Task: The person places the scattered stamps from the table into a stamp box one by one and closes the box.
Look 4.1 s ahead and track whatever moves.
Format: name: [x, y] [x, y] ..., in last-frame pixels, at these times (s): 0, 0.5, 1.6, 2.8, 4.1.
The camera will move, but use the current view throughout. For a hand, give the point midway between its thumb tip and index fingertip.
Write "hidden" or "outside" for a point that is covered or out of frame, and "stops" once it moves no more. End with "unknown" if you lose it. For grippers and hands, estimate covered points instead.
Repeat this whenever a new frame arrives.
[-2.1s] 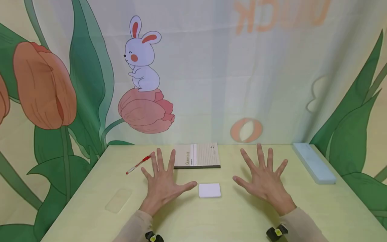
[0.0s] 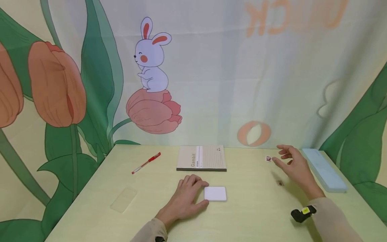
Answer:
white stamp with red picture: [268, 159] [268, 159] [270, 161] [269, 156] [250, 161]
right hand: [269, 150] [265, 152] [265, 158] [265, 152] [246, 157]

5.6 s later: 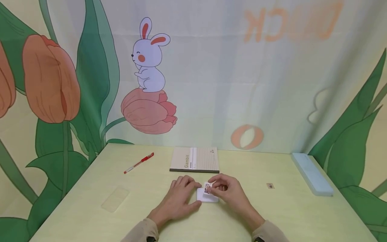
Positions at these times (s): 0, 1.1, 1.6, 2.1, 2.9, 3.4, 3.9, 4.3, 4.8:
white stamp with red picture: [208, 188] [203, 193] stops
right hand: [207, 181] [203, 187] [203, 186] [206, 177] [245, 150] [264, 147] [269, 154] [266, 168] [265, 178]

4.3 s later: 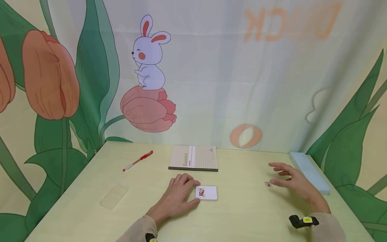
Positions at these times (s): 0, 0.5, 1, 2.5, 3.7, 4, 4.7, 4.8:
small tan stamp: [268, 184] [268, 184] [269, 184] [269, 176] [219, 187] [215, 189] [213, 192] [213, 192]
right hand: [265, 167] [263, 177] [263, 179] [264, 168] [218, 179] [213, 182] [211, 184] [211, 184]

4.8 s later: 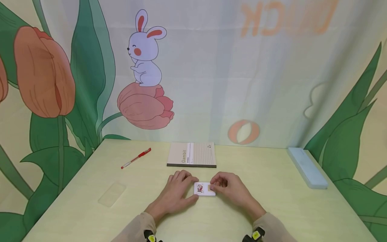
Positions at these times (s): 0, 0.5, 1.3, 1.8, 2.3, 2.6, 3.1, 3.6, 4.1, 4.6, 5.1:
clear plastic box lid: [112, 194] [112, 194] [112, 194] [112, 194] [112, 194] [112, 194] [112, 194] [113, 195] [112, 196] [126, 194] [166, 188]
left hand: [198, 182] [198, 183] [198, 182] [189, 174] [151, 169] [128, 172] [115, 184] [120, 189] [119, 190] [133, 185] [167, 179]

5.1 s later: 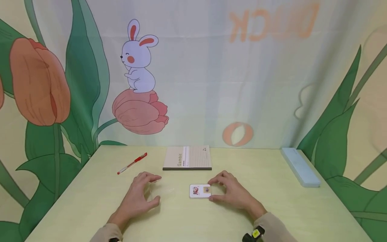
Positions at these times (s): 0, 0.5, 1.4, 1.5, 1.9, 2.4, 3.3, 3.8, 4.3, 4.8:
clear plastic box lid: [160, 190] [195, 187] [197, 189] [197, 189] [199, 189] stops
left hand: [163, 182] [194, 180] [197, 182] [197, 182] [197, 183] [197, 183] [196, 184] [192, 186] stops

